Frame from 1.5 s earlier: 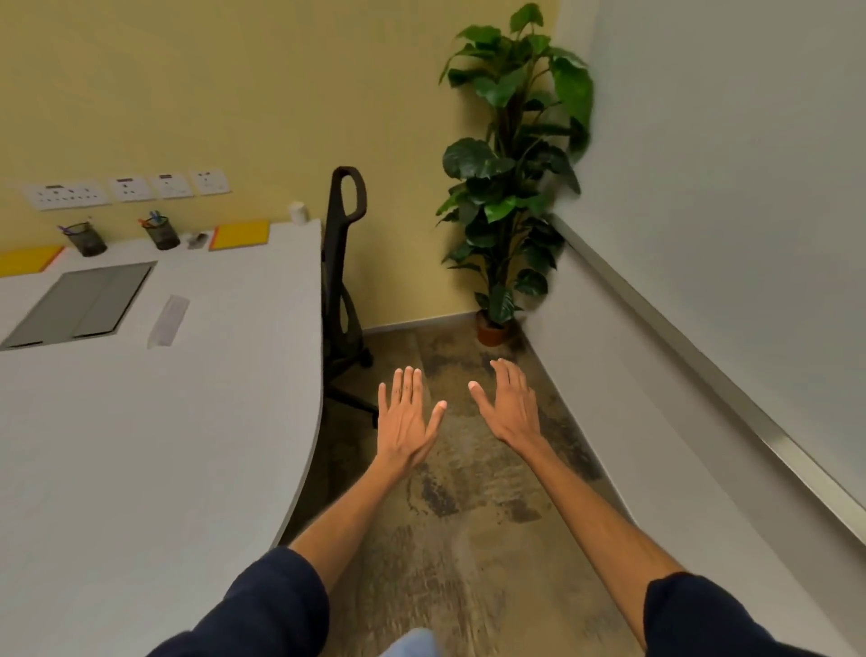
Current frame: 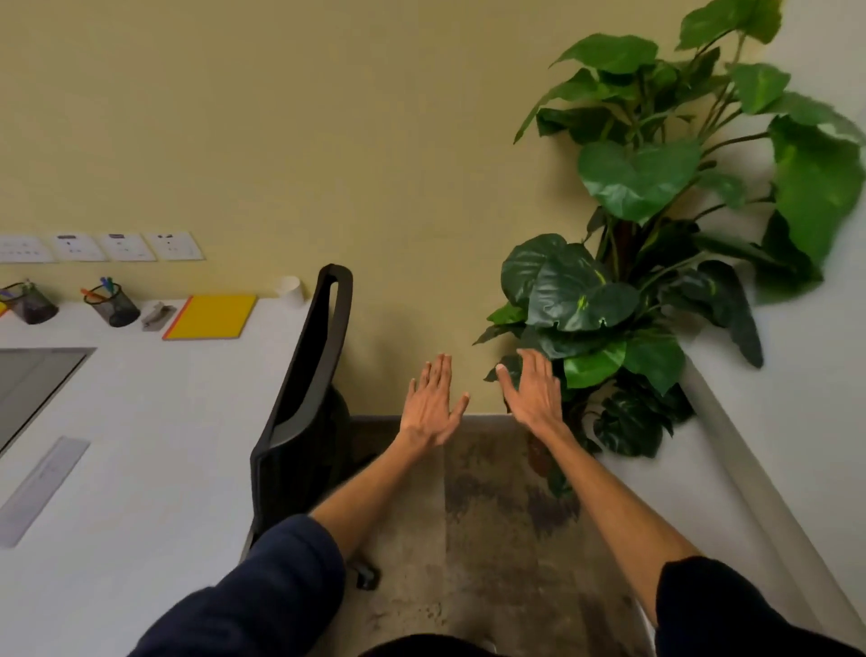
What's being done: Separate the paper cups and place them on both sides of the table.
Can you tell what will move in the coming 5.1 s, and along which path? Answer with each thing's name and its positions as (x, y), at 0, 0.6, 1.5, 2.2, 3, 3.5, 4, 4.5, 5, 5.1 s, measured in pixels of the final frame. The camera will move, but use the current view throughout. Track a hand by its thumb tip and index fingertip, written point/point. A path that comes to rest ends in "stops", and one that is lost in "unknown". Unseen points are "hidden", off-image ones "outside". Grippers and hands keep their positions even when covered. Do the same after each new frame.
white paper cup: (291, 290) (291, 290) (291, 290) (288, 295) (263, 287) (247, 299) (224, 319) (167, 397) (112, 645) outside
left hand: (467, 391)/(445, 355) (410, 262)/(393, 250) (294, 272)/(279, 270) (295, 293)/(272, 290) (279, 281)/(250, 278) (264, 290)/(232, 290) (245, 309)/(206, 311) (200, 375)/(141, 391) (153, 584)/(74, 633) (143, 635)/outside
right hand: (500, 368)/(521, 354) (434, 275)/(441, 269) (321, 262)/(324, 262) (300, 297)/(292, 279) (256, 262)/(256, 279) (242, 283)/(234, 289) (227, 302)/(207, 304) (192, 377)/(143, 379) (117, 620)/(65, 644) outside

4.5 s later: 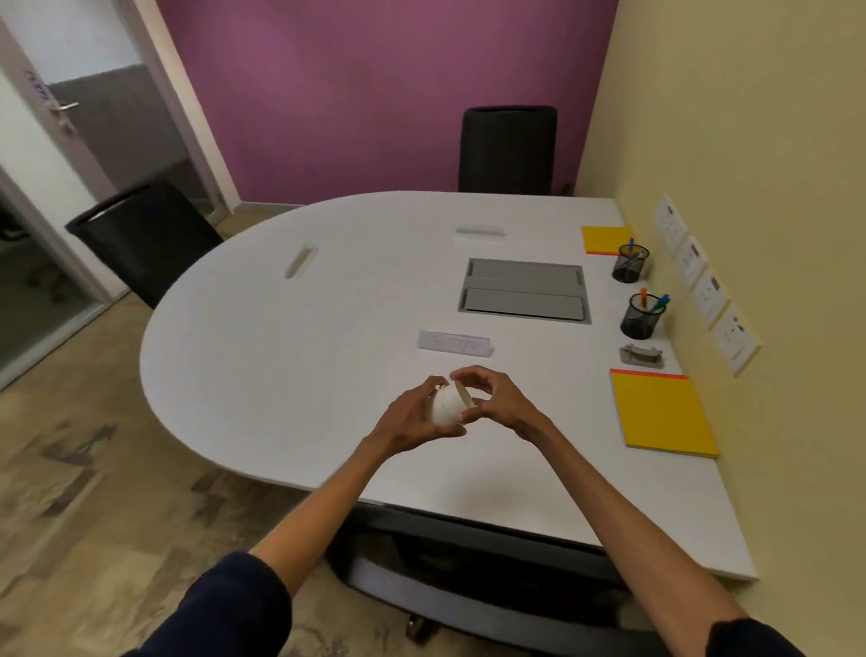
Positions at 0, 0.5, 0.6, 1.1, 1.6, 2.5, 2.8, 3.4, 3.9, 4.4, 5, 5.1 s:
white paper cup: (448, 406) (241, 435) (210, 441) (195, 388) (254, 349) (260, 340) (255, 332) (251, 331) (177, 336) (84, 348) (37, 335) (35, 327)
white paper cup: hidden hidden hidden (209, 377) (319, 320) (392, 329) stops
white paper cup: hidden hidden hidden hidden hidden hidden hidden hidden (179, 325) (88, 321) (69, 309) (68, 303)
left hand: (467, 429)/(449, 384) (261, 449)/(248, 413) (232, 453)/(217, 417) (216, 397)/(198, 371) (263, 357)/(252, 335) (270, 345)/(258, 326) (265, 337)/(253, 319) (262, 338)/(247, 318) (193, 341)/(179, 322) (100, 352)/(80, 339) (50, 337)/(23, 323) (48, 332)/(20, 316)
right hand: (465, 423)/(455, 383) (234, 435)/(251, 409) (203, 441)/(219, 416) (195, 391)/(200, 364) (309, 322)/(324, 303) (375, 334)/(404, 312) (374, 332)/(406, 312) (259, 315)/(274, 318) (182, 337)/(190, 325) (96, 319)/(105, 311) (82, 307)/(100, 295) (82, 300)/(98, 290)

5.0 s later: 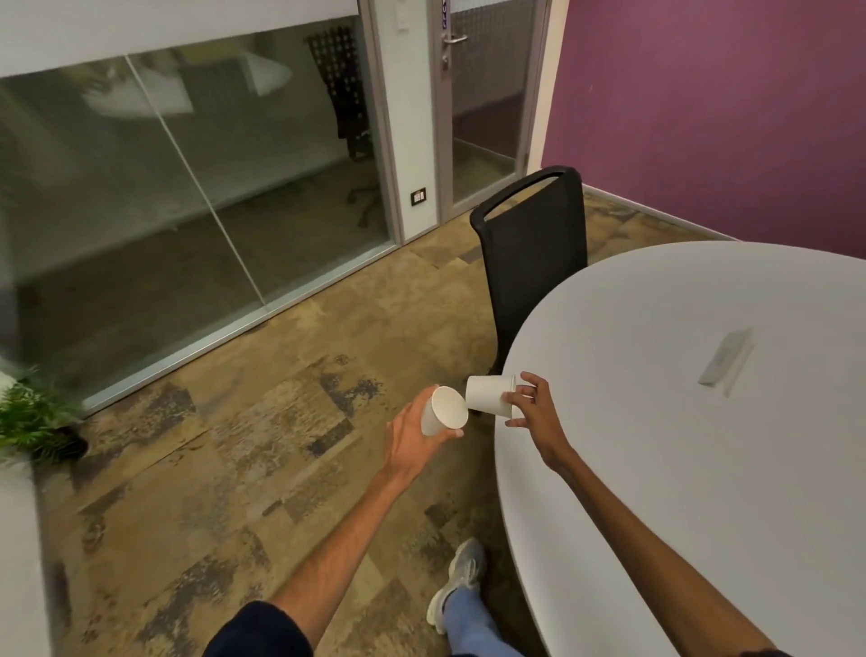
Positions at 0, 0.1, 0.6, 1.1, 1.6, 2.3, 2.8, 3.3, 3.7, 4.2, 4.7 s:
white paper cup: (442, 410) (438, 389) (457, 308) (522, 303) (573, 307) (584, 329) (578, 324) (541, 306) (476, 281) (394, 248) (372, 211)
white paper cup: (492, 396) (488, 377) (504, 311) (583, 327) (697, 371) (715, 382) (705, 364) (701, 376) (701, 376) hidden hidden
left hand: (463, 432)/(434, 387) (455, 411)/(428, 368) (468, 328)/(451, 291) (528, 318)/(525, 287) (578, 323)/(574, 295) (590, 344)/(585, 318) (582, 340)/(585, 313) (552, 321)/(545, 297) (488, 293)/(480, 271) (397, 265)/(392, 244) (375, 225)/(369, 206)
right hand: (504, 395)/(521, 375) (501, 376)/(516, 359) (515, 316)/(530, 307) (581, 330)/(611, 334) (674, 372)/(732, 383) (692, 382)/(749, 388) (676, 359)/(725, 363) (552, 289)/(557, 294) (474, 277)/(485, 274) (388, 246)/(401, 238) (369, 211)/(379, 202)

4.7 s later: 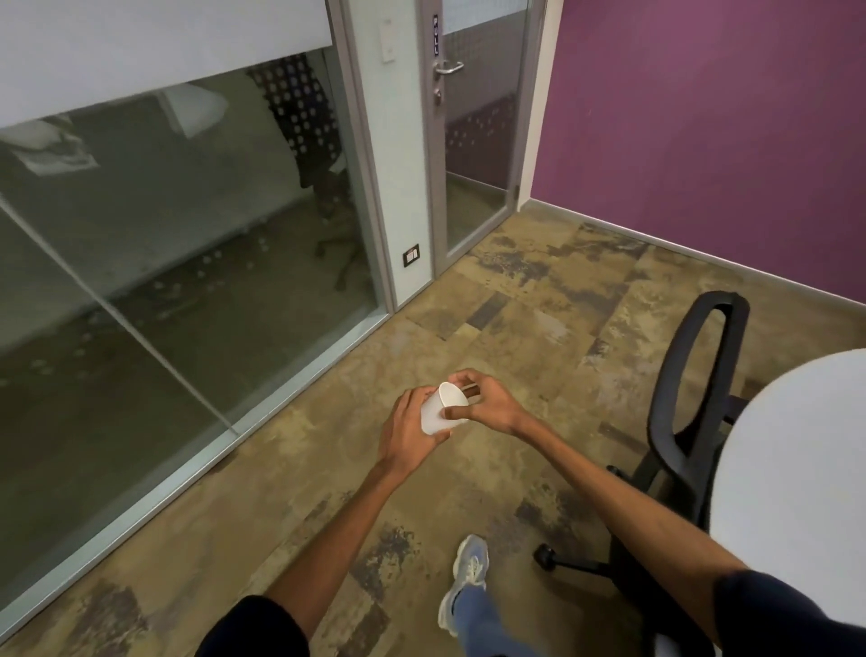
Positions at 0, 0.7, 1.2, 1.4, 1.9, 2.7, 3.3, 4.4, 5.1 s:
white paper cup: (442, 408) (482, 257) (534, 204) (555, 200) (646, 184) (797, 182) outside outside outside
left hand: (452, 434)/(433, 393) (483, 274)/(478, 247) (531, 217)/(534, 196) (551, 210)/(557, 192) (647, 187)/(652, 179) (783, 188)/(802, 175) outside outside outside
right hand: (443, 417)/(450, 387) (481, 261)/(490, 247) (530, 205)/(544, 199) (551, 202)/(566, 197) (638, 190)/(657, 185) (785, 187)/(813, 184) outside outside outside

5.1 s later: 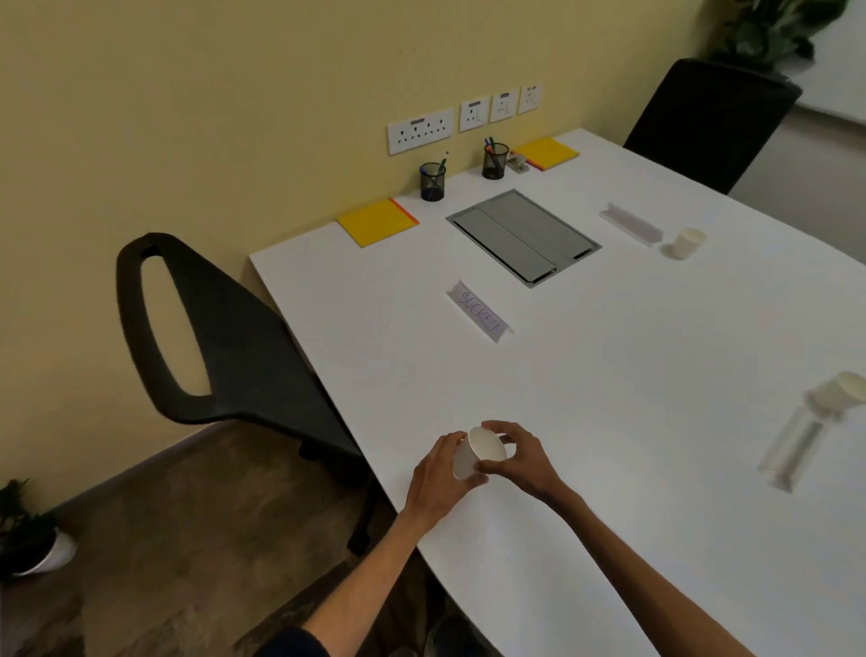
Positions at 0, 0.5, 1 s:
white paper cup: (478, 452) (528, 365) (528, 333)
left hand: (488, 476)/(464, 436) (492, 433)/(468, 386) (500, 420)/(471, 371)
right hand: (477, 468)/(484, 427) (518, 383)/(534, 352) (518, 343)/(538, 319)

